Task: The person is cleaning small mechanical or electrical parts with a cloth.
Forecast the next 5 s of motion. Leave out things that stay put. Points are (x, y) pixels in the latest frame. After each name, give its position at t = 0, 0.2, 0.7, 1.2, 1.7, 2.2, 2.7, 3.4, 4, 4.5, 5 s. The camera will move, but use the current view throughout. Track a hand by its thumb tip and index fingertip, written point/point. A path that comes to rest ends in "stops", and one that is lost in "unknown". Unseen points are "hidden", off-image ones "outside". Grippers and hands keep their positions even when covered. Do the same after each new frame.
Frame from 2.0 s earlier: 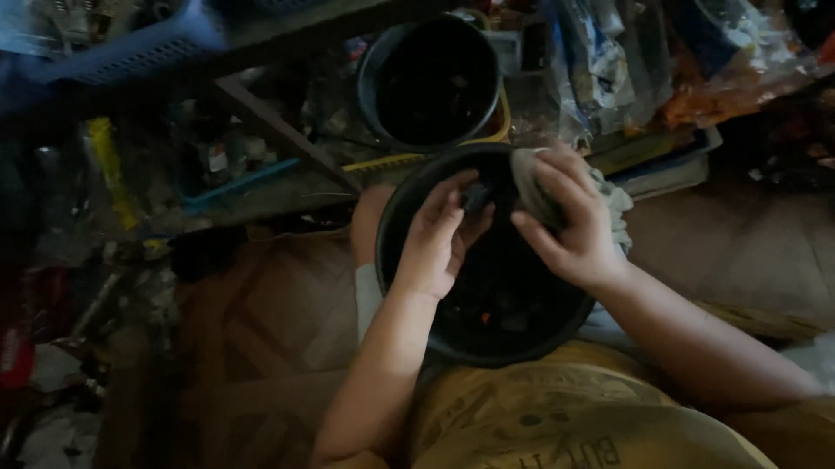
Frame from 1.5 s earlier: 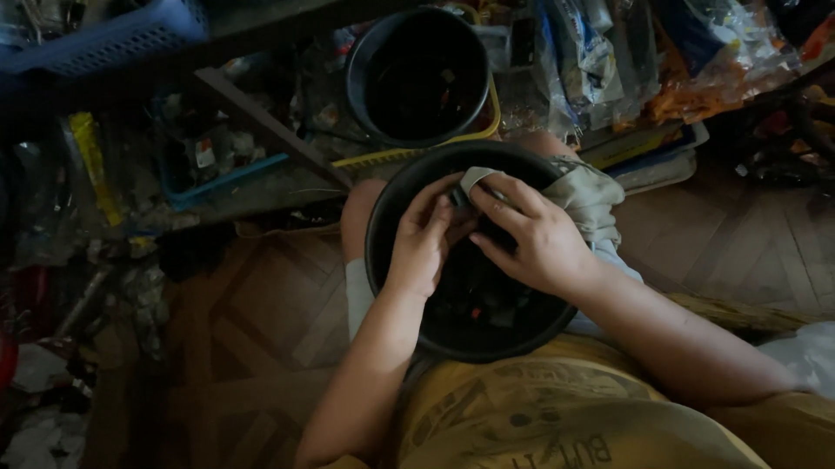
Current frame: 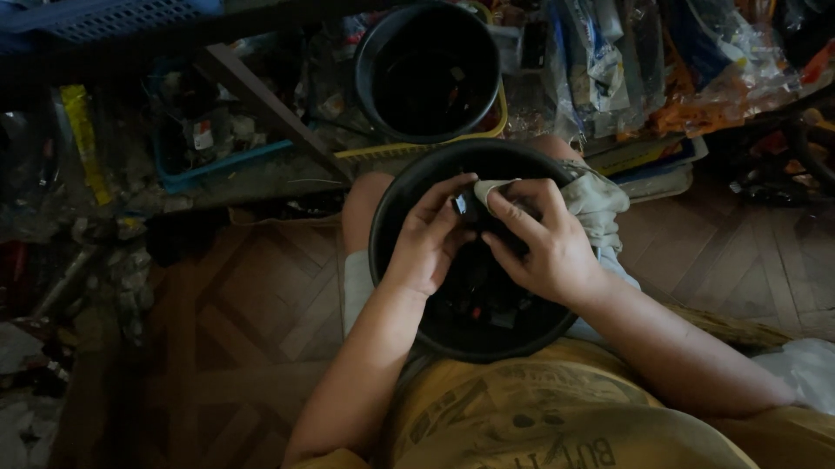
small black electrical part: (468, 206) (458, 200) (467, 201) (471, 208) (468, 202) (473, 201) (487, 210) stops
left hand: (452, 201)/(465, 179) (440, 200)/(455, 177) (449, 199)/(460, 173) (462, 204)/(461, 186) (467, 206)/(457, 186) (469, 210)/(453, 220) (486, 222)/(482, 191) (468, 207)/(466, 187) (477, 214)/(473, 193) (475, 212)/(462, 195) (478, 215)/(477, 190)
right hand: (490, 238)/(489, 193) (489, 238)/(484, 206) (491, 237)/(491, 199) (489, 243)/(486, 204) (488, 236)/(485, 195) (491, 234)/(494, 195) (494, 235)/(509, 202) (495, 235)/(501, 197) (512, 220)/(513, 210) (494, 237)/(509, 198) (497, 237)/(514, 197)

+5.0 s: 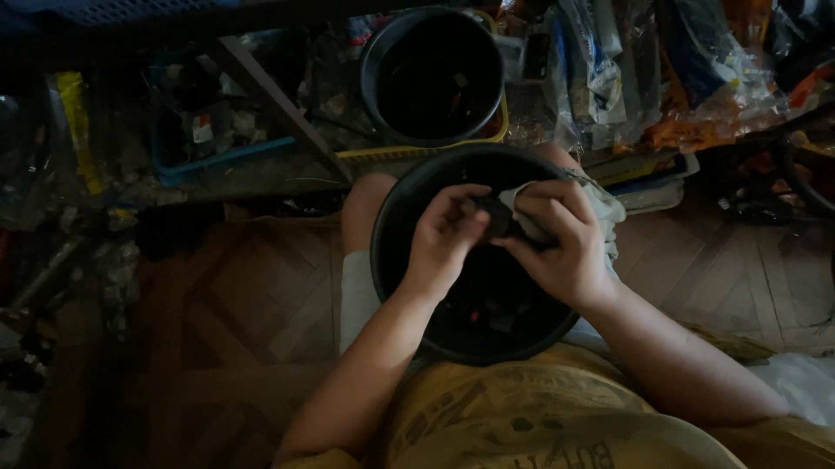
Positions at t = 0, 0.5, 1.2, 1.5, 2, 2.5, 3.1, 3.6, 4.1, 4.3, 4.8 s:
pale grey-green cloth: (601, 208) (603, 208) (603, 210) (601, 204) (602, 202) (603, 205) (602, 205) (601, 207) (542, 190) (554, 185) (555, 187)
small black electrical part: (492, 216) (494, 215) (486, 207) (496, 210) (498, 215) (496, 214) (504, 224) (499, 228) (436, 207) hidden hidden
left hand: (484, 220)/(483, 195) (478, 213)/(480, 198) (474, 214)/(465, 199) (488, 222)/(478, 202) (490, 222)/(486, 199) (484, 218)/(490, 192) (490, 225)/(499, 199) (488, 237)/(496, 207) (420, 190)/(434, 183) (472, 214)/(483, 193) (475, 256)/(476, 225)
right hand: (501, 241)/(521, 202) (503, 239)/(520, 193) (505, 230)/(527, 175) (510, 231)/(514, 206) (513, 234)/(515, 208) (504, 236)/(529, 190) (502, 248)/(513, 211) (502, 246)/(504, 214) (517, 213)/(543, 159) (535, 199)/(559, 147) (536, 203)/(558, 157)

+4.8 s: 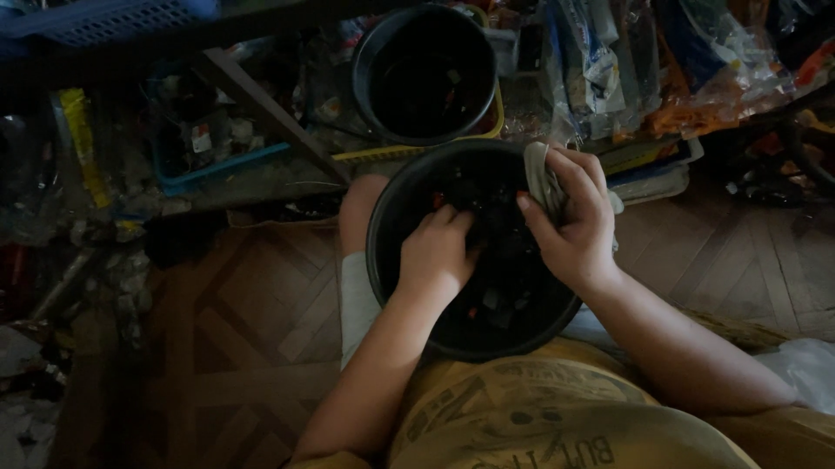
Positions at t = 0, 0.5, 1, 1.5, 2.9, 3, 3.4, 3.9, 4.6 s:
pale grey-green cloth: (543, 181) (540, 180) (584, 202) (583, 201) (589, 196) stops
small black electrical part: hidden (473, 230) (478, 216) (486, 224) (492, 222) (495, 224) (490, 211) (482, 210) (477, 207)
left hand: (470, 252)/(469, 221) (485, 245)/(476, 206) (476, 221)/(468, 198) (486, 232)/(475, 198) (485, 244)/(485, 202) (487, 246)/(488, 204) (482, 227)/(474, 195) (489, 227)/(462, 212) (474, 216)/(457, 188)
right hand: (525, 197)/(544, 150) (524, 197)/(541, 148) (482, 243)/(480, 190) (483, 250)/(480, 201) (496, 250)/(503, 202) (500, 255)/(507, 207) (500, 229)/(501, 207) (514, 209)/(510, 183) (499, 224)/(501, 201)

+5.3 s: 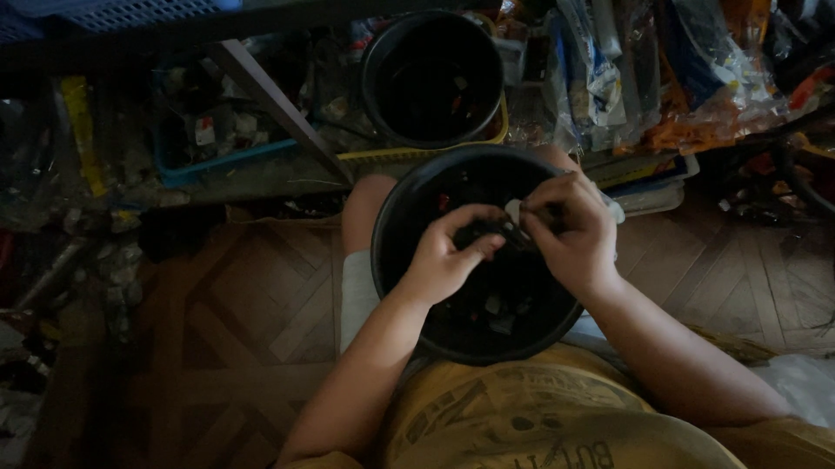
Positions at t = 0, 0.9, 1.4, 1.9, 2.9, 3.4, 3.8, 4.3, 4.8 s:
small black electrical part: (502, 232) (486, 212) (488, 222) (491, 221) (470, 204) (492, 217) (485, 219) (491, 227) (491, 226)
left hand: (500, 239)/(505, 217) (474, 214)/(476, 201) (482, 220)/(484, 208) (484, 228)/(483, 209) (458, 206)/(453, 213) (492, 223)/(484, 207) (480, 214)/(481, 207) (480, 218)/(482, 213) (485, 222)/(485, 212)
right hand: (528, 216)/(535, 204) (540, 214)/(556, 224) (505, 236)/(504, 206) (512, 231)/(510, 209) (511, 228)/(515, 212) (503, 241)/(506, 212) (500, 239)/(516, 197) (496, 249)/(513, 199) (495, 252)/(519, 203)

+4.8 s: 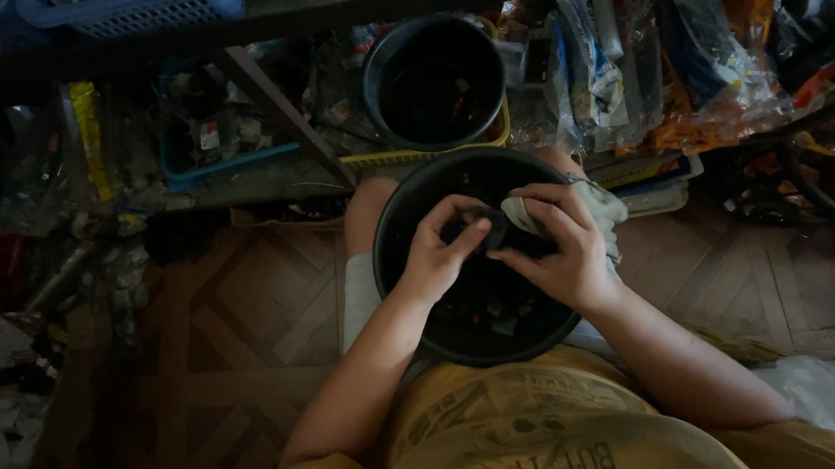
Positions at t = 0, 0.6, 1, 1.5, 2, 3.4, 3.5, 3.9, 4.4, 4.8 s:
pale grey-green cloth: (601, 208) (599, 208) (599, 208) (597, 208) (597, 208) (562, 187) (565, 186) (604, 214) (602, 212) (606, 206)
small black electrical part: hidden hidden hidden hidden hidden hidden (481, 204) (479, 215) (487, 224) (503, 222)
left hand: (486, 223)/(486, 213) (486, 222)/(483, 215) (478, 219)/(490, 214) (461, 207)/(488, 197) (495, 236)/(495, 214) (478, 214)/(483, 184) (486, 213)/(483, 184) (475, 209)/(486, 199) (486, 221)/(491, 213) (490, 227)/(488, 225)
right hand: (496, 254)/(520, 205) (496, 250)/(518, 205) (497, 252)/(524, 205) (495, 257)/(522, 213) (501, 252)/(522, 213) (548, 202)/(564, 165) (551, 201)/(565, 165) (503, 250)/(502, 224) (504, 240)/(516, 212) (516, 231)/(535, 211)

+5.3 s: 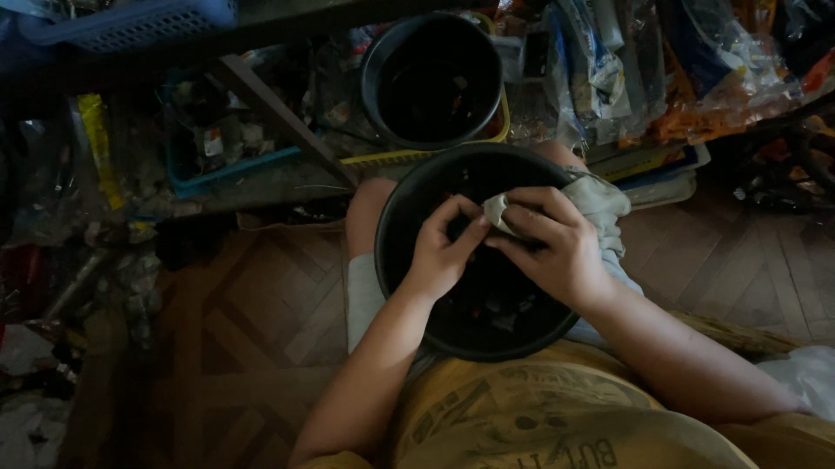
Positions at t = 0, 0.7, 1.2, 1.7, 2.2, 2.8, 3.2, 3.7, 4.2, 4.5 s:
small black electrical part: (491, 225) (493, 225) (472, 206) (482, 217) (485, 223) (487, 222) (487, 224) (487, 211) (449, 183) (414, 116)
left hand: (484, 221)/(485, 225) (497, 237)/(495, 205) (466, 209)/(464, 192) (488, 227)/(484, 204) (498, 237)/(494, 215) (490, 230)/(496, 209) (483, 227)/(483, 215) (486, 222)/(480, 213) (449, 182)/(444, 174) (408, 101)/(413, 104)
right hand: (498, 239)/(505, 213) (513, 225)/(518, 209) (507, 239)/(526, 233) (508, 230)/(505, 218) (510, 227)/(508, 217) (519, 220)/(515, 207) (502, 234)/(501, 211) (521, 220)/(523, 207) (509, 225)/(508, 213) (504, 239)/(502, 229)

